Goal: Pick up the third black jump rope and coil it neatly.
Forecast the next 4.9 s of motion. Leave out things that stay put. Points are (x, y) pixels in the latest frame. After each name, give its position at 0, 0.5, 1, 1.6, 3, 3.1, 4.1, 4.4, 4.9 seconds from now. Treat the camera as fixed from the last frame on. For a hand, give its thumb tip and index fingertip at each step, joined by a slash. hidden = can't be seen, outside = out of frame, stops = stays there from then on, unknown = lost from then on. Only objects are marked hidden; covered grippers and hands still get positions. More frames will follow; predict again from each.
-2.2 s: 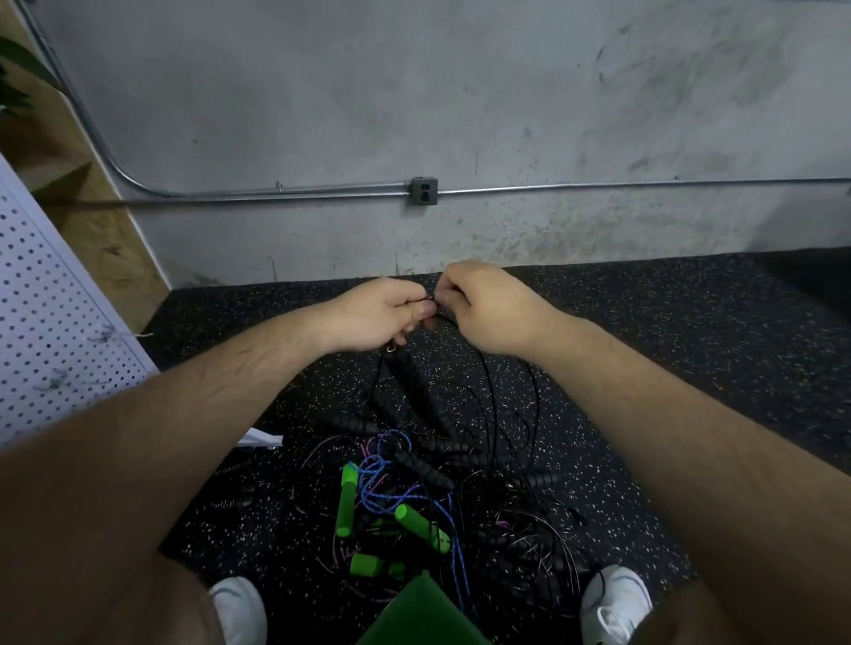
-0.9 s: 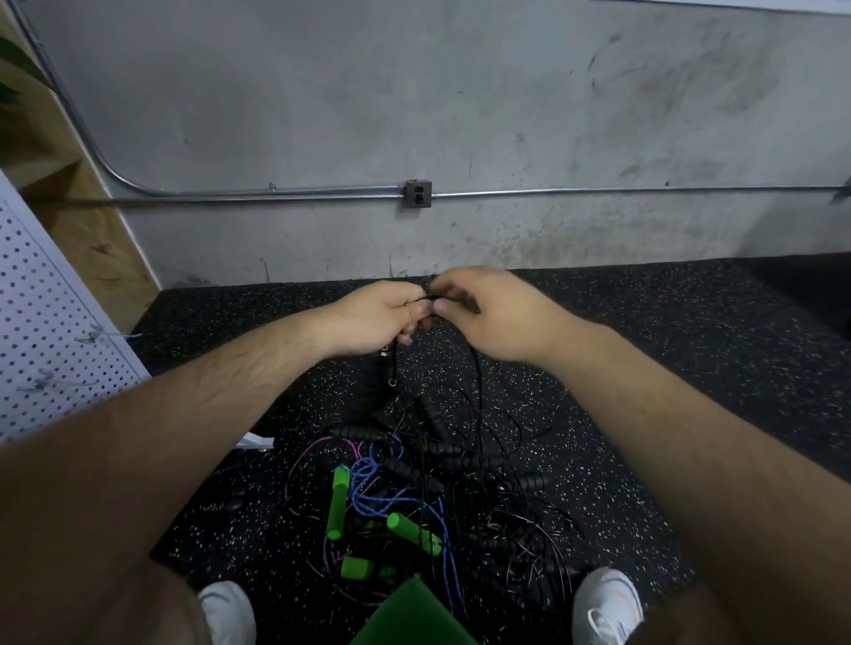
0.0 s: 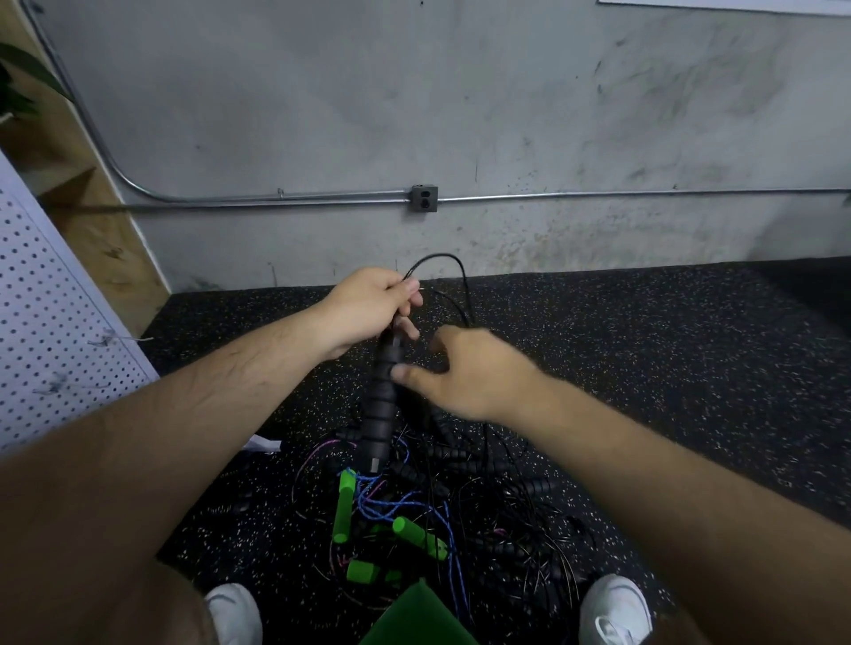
black jump rope with foam handles: (386, 386) (408, 365) (419, 380) (403, 334) (411, 288) (408, 287) (381, 311) (398, 317) (411, 333)
left hand: (411, 280)/(419, 303) (382, 278)/(392, 292) (359, 303)/(343, 311) (380, 356)/(373, 315) (411, 305)/(420, 249) (409, 301)/(418, 247) (375, 326)/(394, 263) (391, 338)/(411, 267) (400, 354)/(419, 281)
right hand: (390, 369)/(432, 355) (371, 393)/(386, 371) (376, 373)/(390, 371) (402, 370)/(418, 308) (391, 351)/(412, 317) (349, 369)/(366, 337) (439, 310)/(437, 324) (426, 312)/(445, 324) (437, 321)/(426, 323)

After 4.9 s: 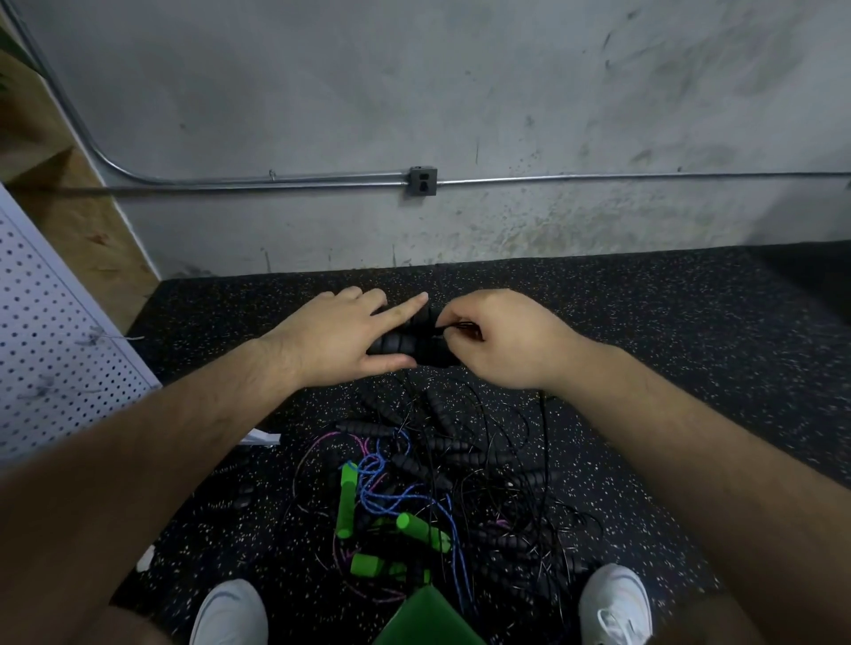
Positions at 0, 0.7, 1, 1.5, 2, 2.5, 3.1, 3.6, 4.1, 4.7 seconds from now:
black jump rope with foam handles: (420, 339) (426, 296) (382, 316) (449, 375) (409, 304) (432, 357) (437, 309) (435, 350) (470, 341) (404, 324)
left hand: (409, 362)/(428, 282) (428, 327)/(409, 260) (382, 339)/(371, 281) (445, 398)/(451, 331) (412, 334)/(393, 266) (430, 383)/(437, 317) (431, 341)/(423, 264) (416, 369)/(441, 304) (453, 376)/(459, 306) (393, 352)/(406, 289)
right hand: (449, 327)/(437, 329) (434, 343)/(425, 373) (403, 379)/(424, 395) (476, 309)/(475, 315) (421, 372)/(424, 398) (454, 316)/(465, 321) (438, 352)/(427, 376) (465, 318)/(462, 326) (474, 352)/(472, 367) (417, 360)/(434, 383)

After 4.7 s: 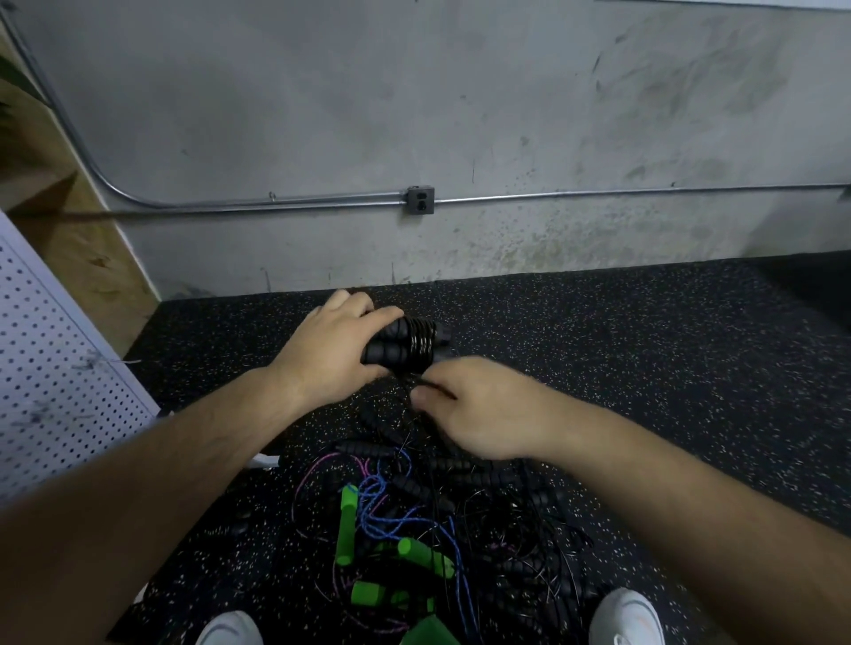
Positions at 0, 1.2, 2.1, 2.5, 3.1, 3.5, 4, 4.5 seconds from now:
black jump rope with foam handles: (402, 344) (396, 363) (434, 362) (476, 416) (404, 302) (413, 295) (415, 294) (432, 293)
left hand: (391, 373)/(403, 309) (370, 385)/(390, 335) (392, 381)/(411, 330) (431, 431)/(452, 379) (411, 315)/(400, 308) (420, 320)/(397, 266) (410, 309)/(409, 248) (422, 312)/(422, 251)
right hand: (414, 382)/(433, 405) (429, 382)/(440, 395) (386, 435)/(406, 466) (455, 371)/(473, 364) (432, 359)/(424, 354) (414, 350)/(415, 312) (468, 320)/(445, 289) (459, 353)/(448, 326)

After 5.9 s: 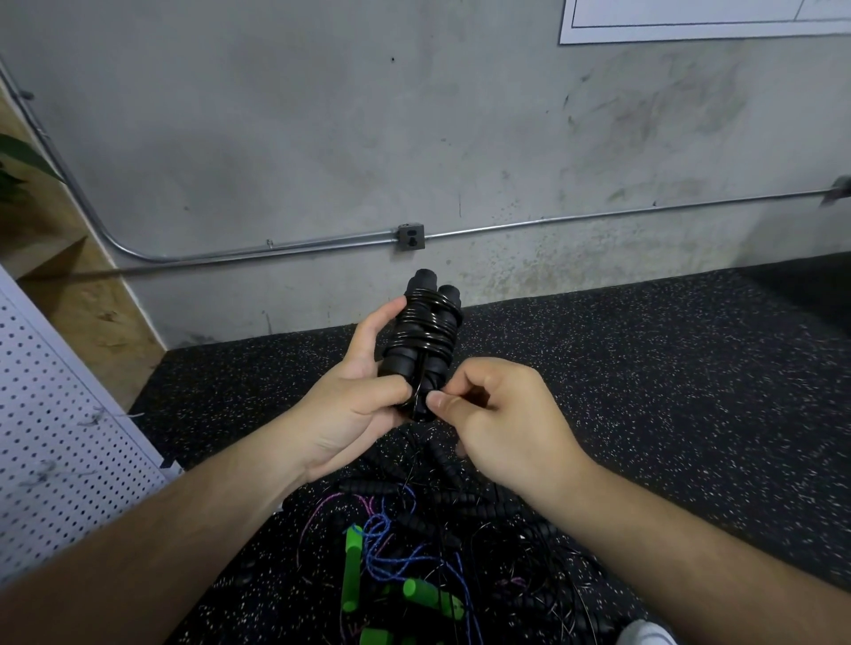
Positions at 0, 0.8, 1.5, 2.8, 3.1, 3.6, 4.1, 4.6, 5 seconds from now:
black jump rope with foam handles: (422, 342) (418, 346) (410, 344) (419, 335) (418, 342) (391, 311) (394, 323) (402, 338) (390, 334)
left hand: (411, 400)/(415, 299) (405, 393)/(410, 305) (401, 386)/(407, 301) (422, 373)/(408, 298) (423, 385)/(409, 306) (397, 351)/(379, 276) (396, 360)/(384, 290) (409, 377)/(393, 301) (384, 377)/(373, 331)
right hand: (432, 390)/(452, 413) (441, 389)/(441, 403) (431, 386)/(430, 397) (444, 366)/(442, 365) (440, 382)/(440, 388) (432, 367)/(423, 351) (426, 368)/(419, 348) (432, 361)/(420, 356) (437, 371)/(412, 326)

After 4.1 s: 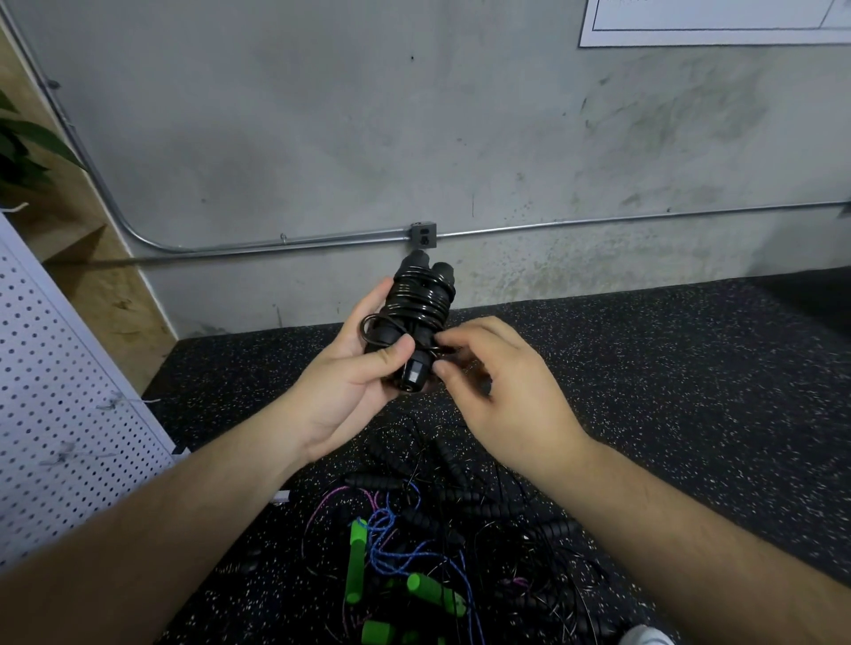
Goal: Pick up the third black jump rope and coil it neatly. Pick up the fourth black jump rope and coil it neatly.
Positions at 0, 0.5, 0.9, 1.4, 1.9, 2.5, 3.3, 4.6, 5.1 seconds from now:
black jump rope with foam handles: (415, 318) (422, 334) (410, 330) (384, 346) (270, 431) (213, 585) (227, 601) stops
black jump rope with foam handles: hidden hidden hidden hidden hidden hidden hidden (479, 476) (501, 435)
left hand: (415, 355)/(404, 286) (427, 372)/(412, 297) (402, 372)/(391, 326) (373, 365)/(348, 297) (262, 455)/(264, 401) (205, 611)/(203, 569) (319, 568)/(317, 538) (438, 454)/(442, 427) (432, 360)/(435, 361)
right hand: (444, 363)/(438, 344) (450, 357)/(439, 352) (454, 368)/(431, 322) (403, 382)/(399, 319) (291, 458)/(288, 394) (241, 598)/(234, 565) (322, 571)/(319, 539) (459, 432)/(456, 438) (485, 352)/(477, 348)

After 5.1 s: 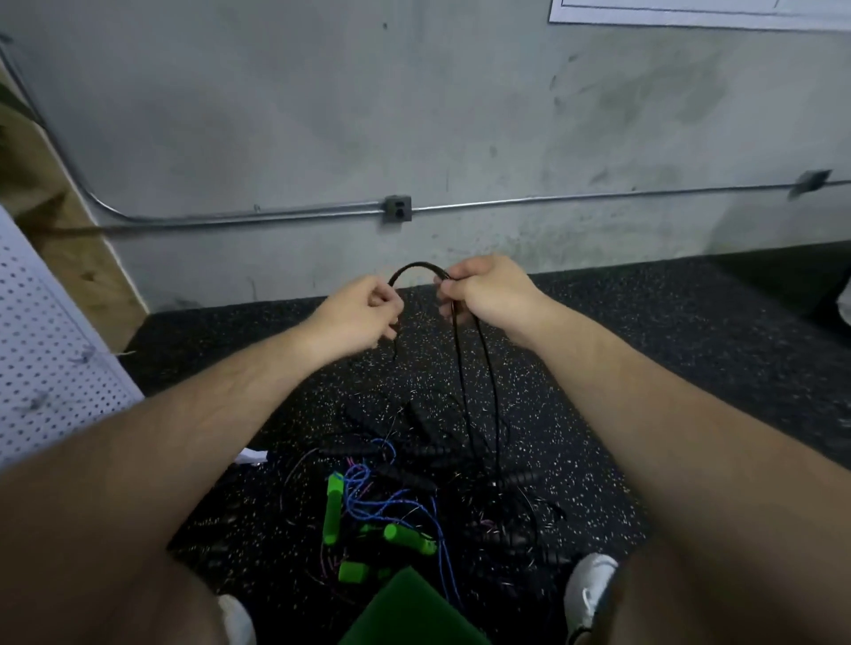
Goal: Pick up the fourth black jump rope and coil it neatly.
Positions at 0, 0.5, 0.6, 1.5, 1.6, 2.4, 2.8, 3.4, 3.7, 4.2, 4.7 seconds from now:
black jump rope with foam handles: (463, 366) (450, 365) (453, 367) (404, 365) (406, 359) (390, 354) (395, 347) (400, 354) (394, 364) (403, 363) (400, 360)
left hand: (399, 300)/(403, 301) (451, 328)/(459, 331) (455, 330)/(464, 332) (383, 231)/(396, 240) (373, 224)/(398, 239) (386, 243)/(406, 251) (389, 237)/(405, 239) (399, 252)/(414, 264) (392, 213)/(410, 220) (407, 295)/(416, 308) (395, 252)/(411, 262)
right hand: (448, 290)/(441, 288) (439, 265)/(437, 264) (444, 265)/(442, 263) (378, 327)/(387, 332) (379, 308)/(385, 321) (379, 329)/(391, 315) (394, 273)/(398, 290) (398, 302)/(401, 297) (385, 320)/(398, 332) (421, 235)/(422, 252) (396, 324)/(402, 331)

